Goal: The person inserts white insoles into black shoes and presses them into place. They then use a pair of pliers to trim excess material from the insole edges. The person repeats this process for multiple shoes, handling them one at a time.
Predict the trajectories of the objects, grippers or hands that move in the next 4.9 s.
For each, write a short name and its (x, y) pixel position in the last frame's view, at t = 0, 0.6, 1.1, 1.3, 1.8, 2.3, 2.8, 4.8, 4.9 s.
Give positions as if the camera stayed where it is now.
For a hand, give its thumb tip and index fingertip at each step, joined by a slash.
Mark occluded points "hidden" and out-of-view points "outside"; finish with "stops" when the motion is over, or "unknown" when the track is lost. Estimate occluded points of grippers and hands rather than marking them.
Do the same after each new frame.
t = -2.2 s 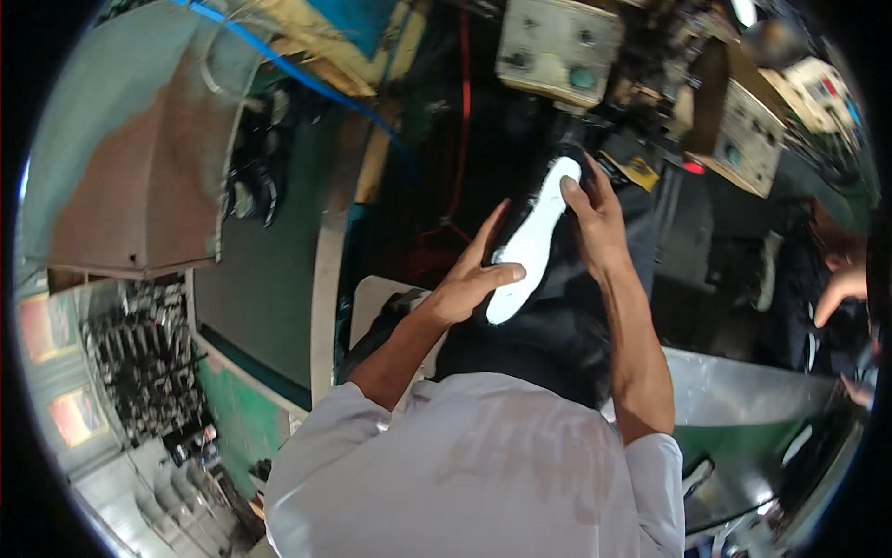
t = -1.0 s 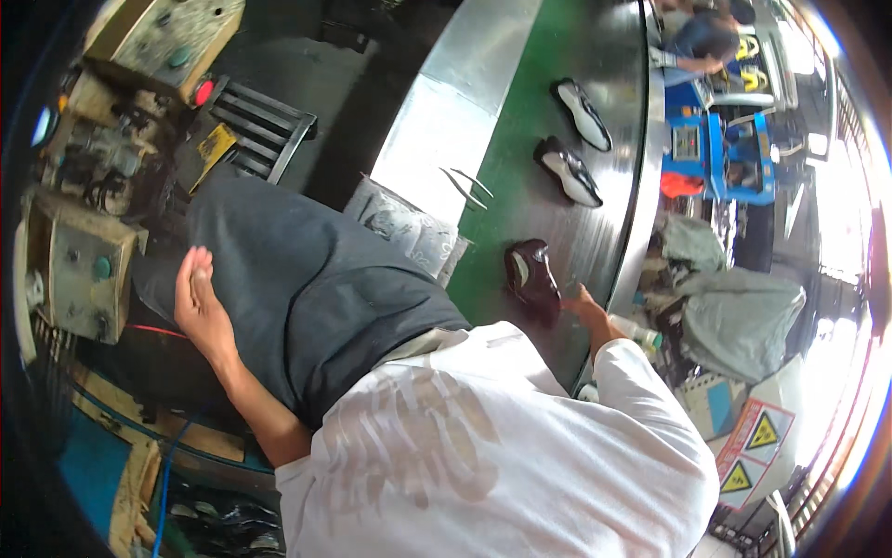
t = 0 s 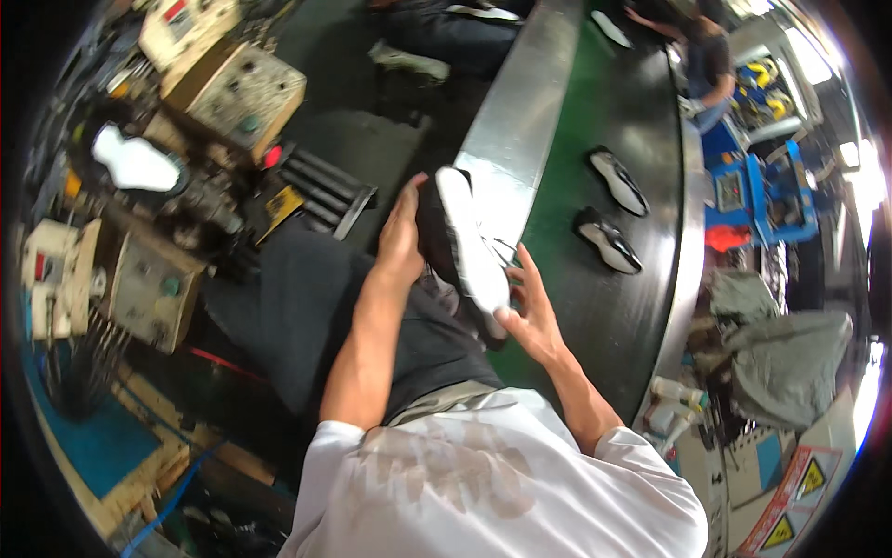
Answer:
black shoe with white insole: (137, 160) (137, 160) (137, 160) (137, 160) (137, 160) (137, 160) (137, 160) (173, 256) (174, 253)
black shoe with white insole: (464, 251) (338, 322) (351, 319) (350, 319) (306, 321) (295, 335) (303, 267) hidden hidden
left hand: (402, 183)/(424, 184) (271, 281)/(271, 265) (284, 300)/(292, 273) (296, 290)/(290, 268) (280, 336)/(250, 281) (303, 364)/(256, 312) (255, 255)/(251, 250) (153, 281)/(201, 245) (150, 278)/(200, 237)
right hand: (492, 310)/(514, 254) (318, 316)/(312, 250) (336, 263)/(326, 257) (326, 278)/(328, 254) (355, 366)/(350, 280) (356, 338)/(318, 273) (376, 315)/(325, 294) (114, 166)/(96, 150) (110, 163)/(93, 145)

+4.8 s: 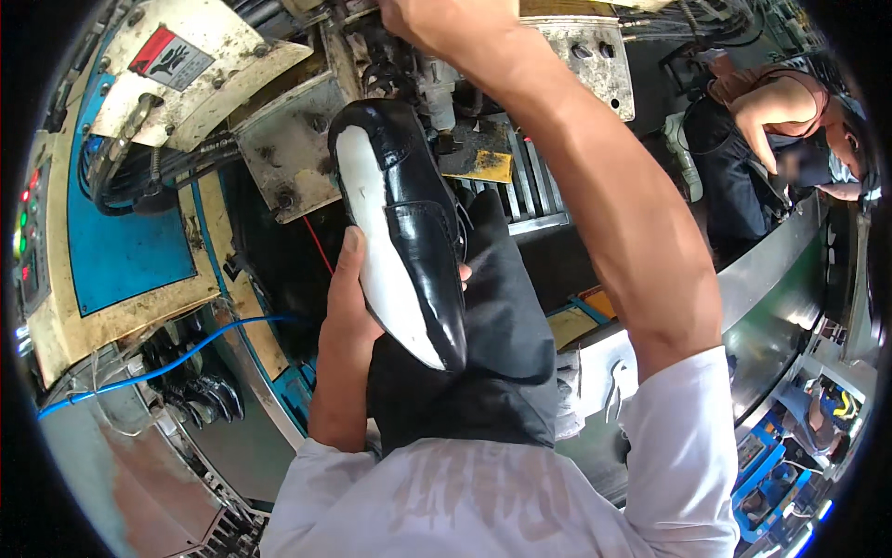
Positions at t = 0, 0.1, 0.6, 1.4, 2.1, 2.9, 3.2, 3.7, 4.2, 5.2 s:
black shoe with white insole: (400, 230) (406, 234) (453, 306) (370, 365) (260, 438) (249, 452) stops
black shoe with white insole: (646, 457) (646, 457) (646, 457) (646, 457) (646, 457) (646, 457) (646, 457) (646, 457) (636, 463) (496, 423)
left hand: (341, 227)/(428, 216) (339, 221)/(438, 213) (431, 291)/(445, 258) (366, 387)/(329, 330) (279, 450)/(257, 435) (324, 404)/(312, 388) (523, 351)/(520, 343) (532, 346)/(545, 339) (546, 346)/(558, 335) (491, 355)/(497, 322)
right hand: (377, 0)/outside outside (459, 256)/(471, 179) (394, 336)/(400, 271) (494, 254)/(488, 234) (542, 217)/(533, 204) (695, 273)/(691, 253) (580, 490)/(584, 492) (601, 440)/(629, 444) (517, 374)/(544, 319)

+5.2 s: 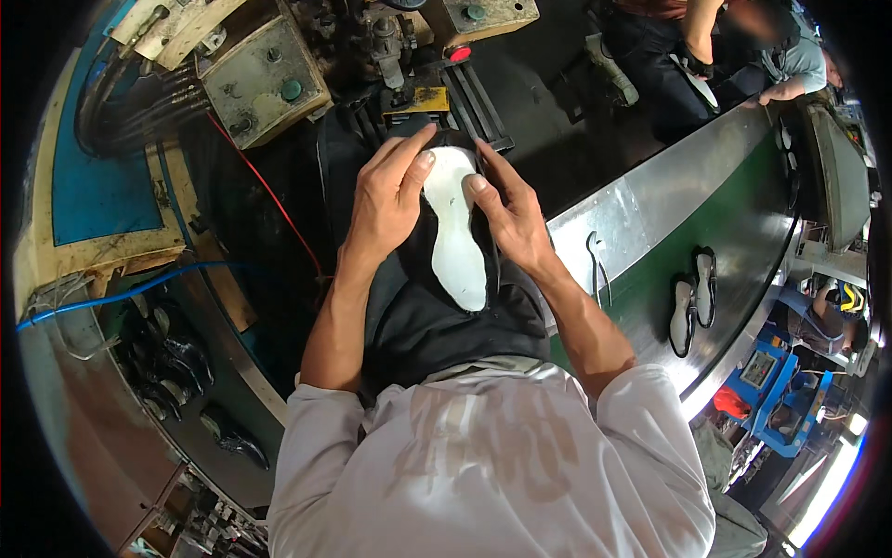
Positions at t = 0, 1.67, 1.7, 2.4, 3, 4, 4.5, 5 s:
black shoe with white insole: outside outside outside outside outside (299, 69) (332, 162) (341, 186)
black shoe with white insole: (453, 223) (452, 225) (448, 222) (450, 197) (455, 205) outside outside outside
left hand: (431, 154)/(432, 130) (443, 173)/(424, 147) (439, 170)/(418, 145) (411, 139)/(413, 132) (423, 137)/(430, 131) (254, 72)/(299, 42) (298, 154)/(338, 132) (311, 182)/(348, 167)
right hand: (465, 180)/(482, 136) (458, 233)/(483, 177) (452, 254)/(483, 185) (492, 271)/(455, 238) (479, 280)/(449, 245) outside outside (391, 4)/outside

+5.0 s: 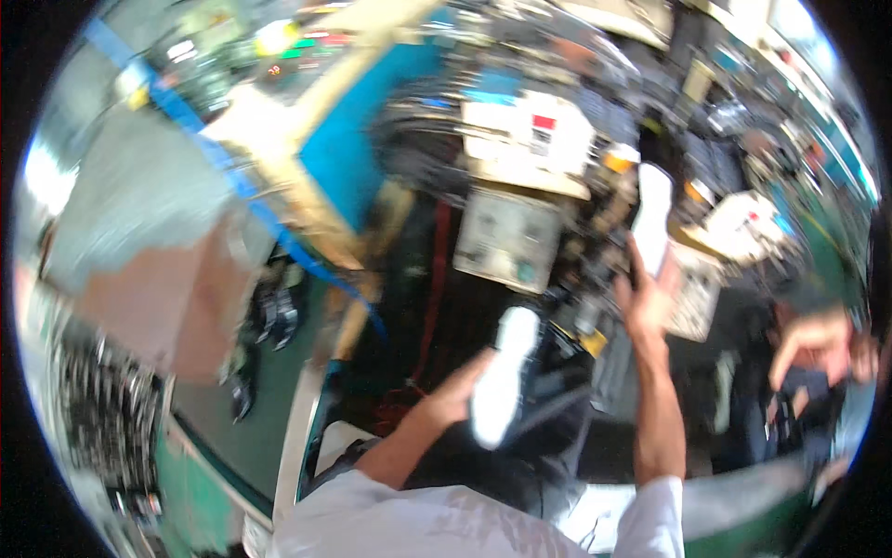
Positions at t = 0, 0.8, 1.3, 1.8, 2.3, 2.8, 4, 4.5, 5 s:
black shoe with white insole: (506, 377) (534, 345) (546, 337) (542, 351) (539, 395) (550, 435) stops
metal pliers: (598, 529) (598, 529) (598, 529) (598, 529) (598, 529) (607, 517) (534, 472) (530, 475) (535, 468)
left hand: (488, 351)/(514, 362) (533, 334)/(528, 314) (547, 338)/(539, 305) (544, 356)/(537, 316) (528, 387)/(537, 353) (507, 448)/(514, 427) (509, 466)/(514, 422) (513, 466)/(518, 426) (508, 461)/(515, 422)
right hand: (625, 282)/(635, 239) (619, 223)/(629, 185) (607, 187)/(625, 143) (552, 305)/(568, 298) (535, 439)/(570, 386) (601, 510)/(623, 505) (528, 486)/(536, 495) (529, 491)/(542, 498) (529, 479)/(543, 485)

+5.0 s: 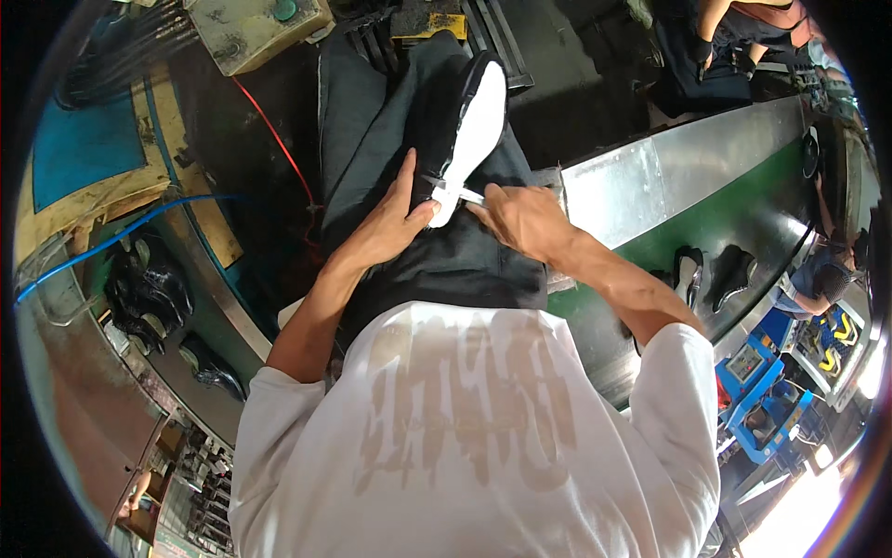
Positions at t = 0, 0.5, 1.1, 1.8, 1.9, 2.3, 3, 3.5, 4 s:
black shoe with white insole: (466, 139) (462, 136) (455, 143) (452, 146) (451, 147) (452, 151) (330, 147) (215, 362) (215, 360)
metal pliers: (463, 193) (454, 213) (502, 126) (479, 175) (480, 161) (579, 211) hidden hidden hidden
left hand: (434, 206)/(410, 156) (439, 223)/(408, 156) (439, 220)/(405, 154) (428, 223)/(403, 156) (429, 218)/(403, 154) (399, 214)/(407, 138) (341, 201)/(283, 148) (244, 350)/(208, 359) (237, 367)/(214, 349)
right hand: (475, 210)/(499, 206) (456, 235)/(481, 233) (513, 148)/(524, 130) (520, 194)/(525, 176) (504, 190)/(515, 169) (575, 227)/(589, 221) (367, 191)/(384, 126) (361, 157)/(360, 148) (387, 97)/(393, 89)

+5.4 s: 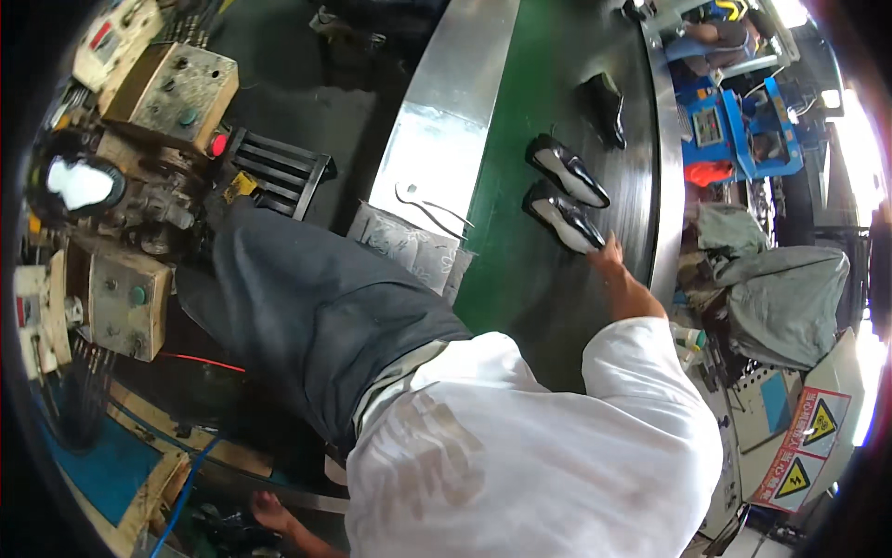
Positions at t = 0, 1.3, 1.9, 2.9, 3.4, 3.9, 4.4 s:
black shoe with white insole: (78, 183) (78, 183) (78, 183) (78, 183) (78, 183) (78, 183) (76, 235)
black shoe with white insole: (564, 219) (268, 296) (290, 293) (300, 287) (277, 272) (256, 238) (80, 163)
left hand: (249, 493)/(249, 479) (211, 279)/(200, 265) (221, 292)/(226, 255) (261, 270)/(238, 261) (229, 260)/(215, 250) (167, 249)/(162, 244) (67, 235)/(80, 219)
right hand: (583, 249)/(607, 230) (244, 295)/(229, 228) (258, 232)/(250, 233) (275, 273)/(278, 237) (353, 306)/(298, 310) (325, 277)/(281, 265) (130, 189)/(87, 189)

